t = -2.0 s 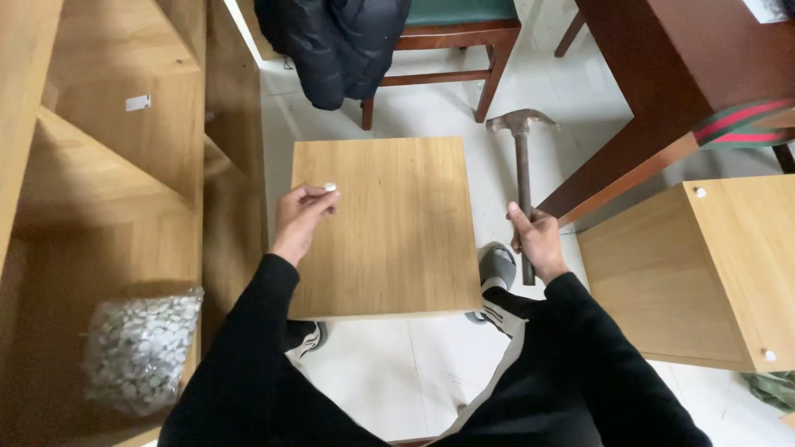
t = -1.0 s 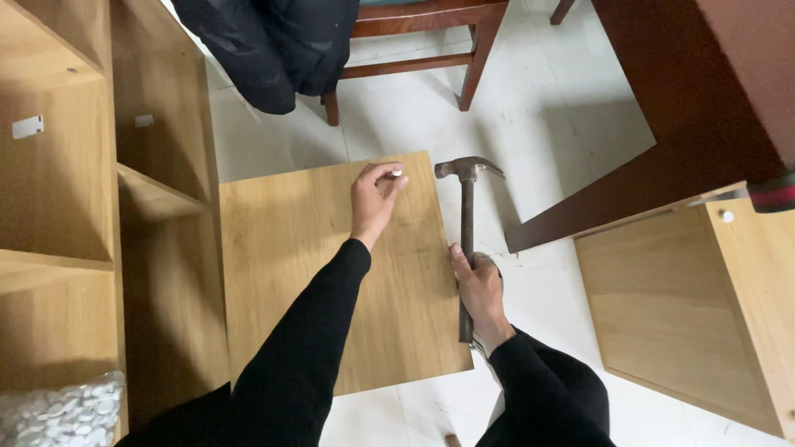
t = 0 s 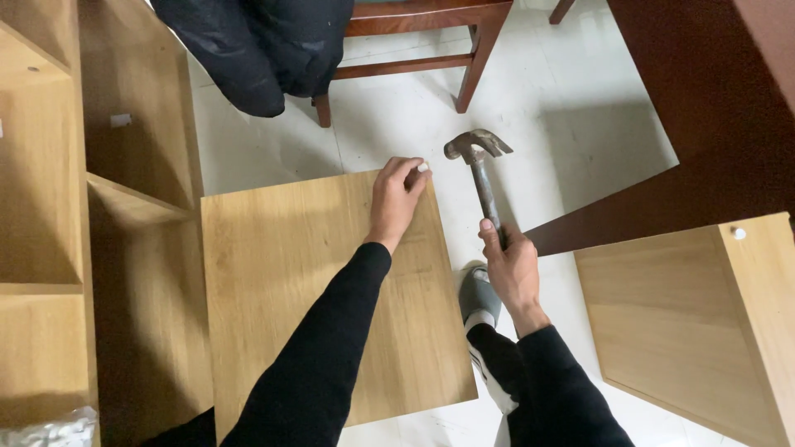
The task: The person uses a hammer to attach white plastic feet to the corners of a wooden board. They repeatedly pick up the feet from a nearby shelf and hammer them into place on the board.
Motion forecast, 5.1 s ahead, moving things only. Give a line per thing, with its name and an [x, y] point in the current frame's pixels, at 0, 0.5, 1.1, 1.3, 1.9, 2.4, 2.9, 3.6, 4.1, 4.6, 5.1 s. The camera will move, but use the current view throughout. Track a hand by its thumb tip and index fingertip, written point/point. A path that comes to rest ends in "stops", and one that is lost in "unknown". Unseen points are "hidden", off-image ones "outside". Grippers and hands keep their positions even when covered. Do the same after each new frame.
claw hammer: [486, 196] [466, 200] [465, 195] [461, 195] [458, 197] [466, 187] [458, 196] [463, 190] [474, 197] [451, 194] [448, 198]
left hand: [428, 174]/[424, 163] [429, 176]/[420, 167] [433, 178]/[422, 171] [432, 176]/[422, 172] [430, 179]/[421, 174] [431, 175]/[422, 176] [429, 183]/[412, 171] [386, 235]/[366, 216] [387, 235]/[368, 216] [385, 236]/[367, 217] [367, 276]/[360, 257]
right hand: [483, 220]/[481, 238] [469, 230]/[477, 201] [471, 224]/[477, 195] [467, 225]/[472, 195] [463, 227]/[468, 199] [468, 222]/[478, 189] [462, 228]/[469, 200] [471, 228]/[480, 195] [474, 240]/[488, 206] [461, 228]/[468, 202] [458, 226]/[465, 202]

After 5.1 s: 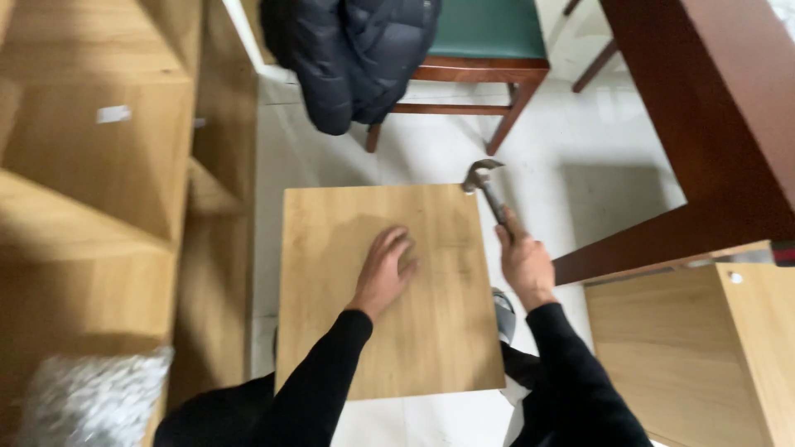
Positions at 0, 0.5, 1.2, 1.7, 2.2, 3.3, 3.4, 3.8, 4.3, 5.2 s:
claw hammer: [493, 205] [486, 214] [439, 334] [438, 331] [443, 334] [423, 297] [421, 295] stops
left hand: [416, 263]/[411, 246] outside/[164, 433] [132, 446]/[126, 436] [90, 443]/[69, 446] outside [303, 198]/[295, 186] [307, 197]/[298, 186] stops
right hand: [500, 228]/[506, 210] [487, 240]/[491, 217] [436, 340]/[437, 338] [435, 341]/[428, 325] [436, 336]/[438, 337] [416, 306]/[430, 328] [414, 305]/[428, 327] [415, 302]/[420, 321] [416, 301]/[410, 318] [417, 298]/[409, 321]

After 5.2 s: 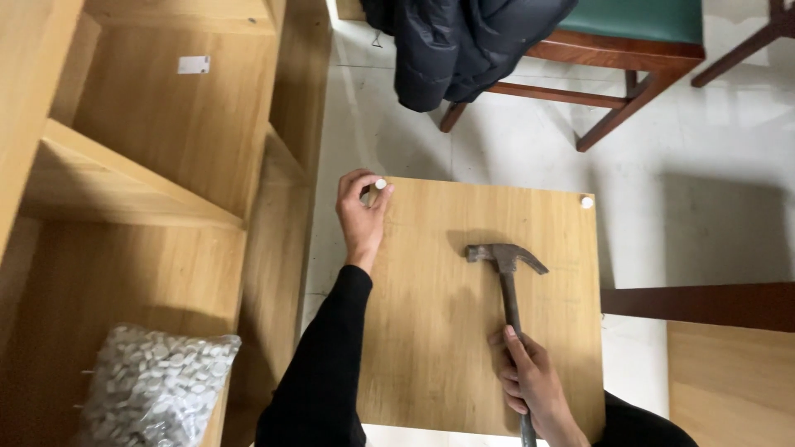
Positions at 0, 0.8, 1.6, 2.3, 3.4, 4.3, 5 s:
claw hammer: [512, 317] [423, 208] [427, 203] [430, 203] [427, 204] [418, 206] [408, 220]
left hand: [390, 186]/[382, 181] [392, 186]/[378, 181] [390, 185]/[379, 180] [389, 188]/[377, 181] [412, 242]/[384, 216] [410, 246]/[381, 217] [409, 245]/[378, 222]
right hand: [506, 327]/[491, 349] [432, 237]/[433, 208] [434, 236]/[436, 202] [436, 235]/[435, 199] [442, 237]/[438, 205] [432, 235]/[429, 203] [426, 250]/[424, 217]

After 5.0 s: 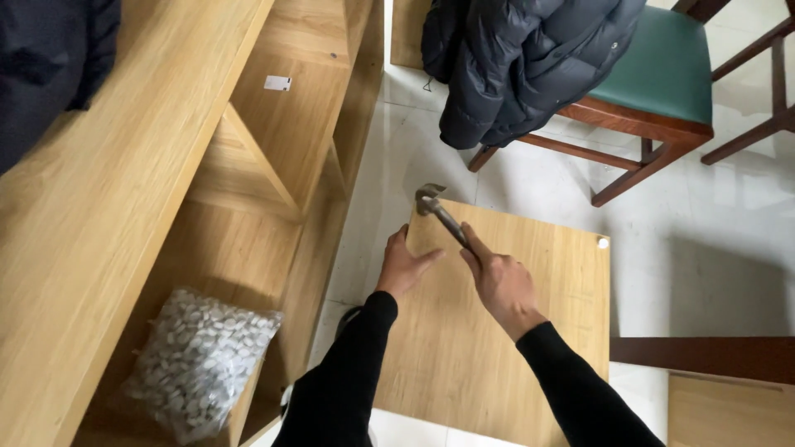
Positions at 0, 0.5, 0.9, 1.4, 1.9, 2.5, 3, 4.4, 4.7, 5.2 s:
claw hammer: [452, 227] [539, 370] [540, 365] [533, 373] [535, 382] [546, 390] outside outside outside outside
white plastic foot: hidden hidden hidden hidden hidden [282, 342] [541, 405] [602, 436] stops
left hand: [448, 251]/[421, 230] [312, 329]/[309, 323] [217, 341]/[205, 330] [220, 360]/[220, 358] [213, 377]/[216, 379] [281, 353]/[278, 346] [538, 416]/[539, 388] [605, 444]/[599, 427] stops
right hand: [466, 254]/[466, 227] [530, 373]/[524, 353] [528, 371]/[532, 353] [523, 384]/[528, 359] [525, 391]/[530, 364] [545, 394]/[537, 377] outside outside outside outside

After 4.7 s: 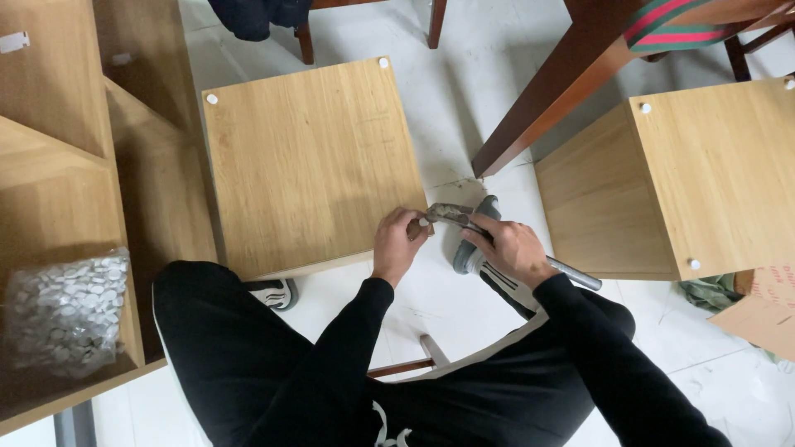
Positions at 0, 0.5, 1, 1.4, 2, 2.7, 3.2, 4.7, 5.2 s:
left hand: [431, 226]/[425, 217] [432, 229]/[424, 218] [433, 229]/[423, 221] [433, 229]/[423, 222] [434, 230]/[424, 222] [433, 230]/[423, 223] [424, 236]/[411, 220] [395, 246]/[395, 226] [390, 247]/[395, 223]
right hand: [465, 231]/[471, 222] [463, 235]/[468, 223] [466, 231]/[477, 230] [461, 234]/[472, 231] [467, 233]/[482, 233] [465, 236]/[479, 237] [465, 236]/[486, 242] [461, 234]/[474, 237] [463, 238]/[480, 241]

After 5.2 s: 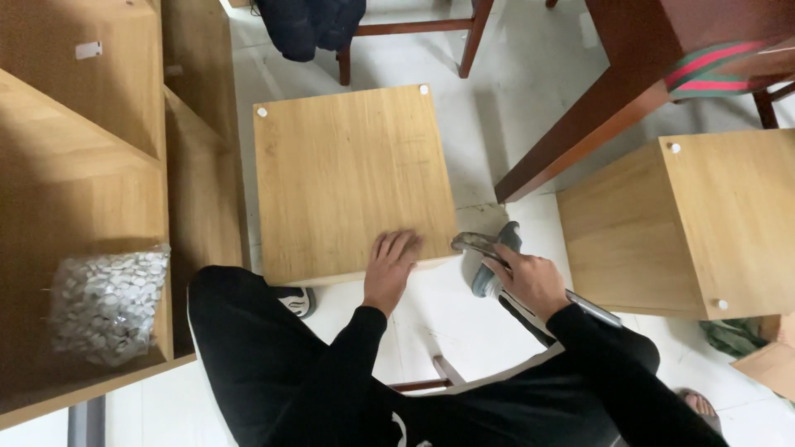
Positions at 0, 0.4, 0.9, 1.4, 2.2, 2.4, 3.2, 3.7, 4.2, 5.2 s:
claw hammer: [519, 269] [522, 262] [480, 233] [407, 259] [394, 259] [394, 261] [377, 253] [375, 275] [376, 275] [380, 270]
white plastic foot: hidden hidden hidden hidden hidden hidden [153, 288] [268, 264] [268, 266] [279, 274]
left hand: [414, 265]/[420, 242] [411, 265]/[419, 242] [409, 264]/[418, 240] [167, 251]/[166, 249] [110, 318]/[114, 320] [111, 318]/[119, 321] [162, 292]/[158, 298] [272, 267]/[266, 257] [270, 266]/[270, 258] [282, 281]/[277, 270]
right hand: [488, 261]/[504, 265] [488, 251]/[496, 239] [458, 233]/[472, 222] [394, 216]/[396, 236] [376, 222]/[375, 235] [376, 221]/[375, 233] [358, 219]/[360, 230] [364, 261]/[358, 280] [366, 258]/[363, 281] [367, 262]/[369, 280]

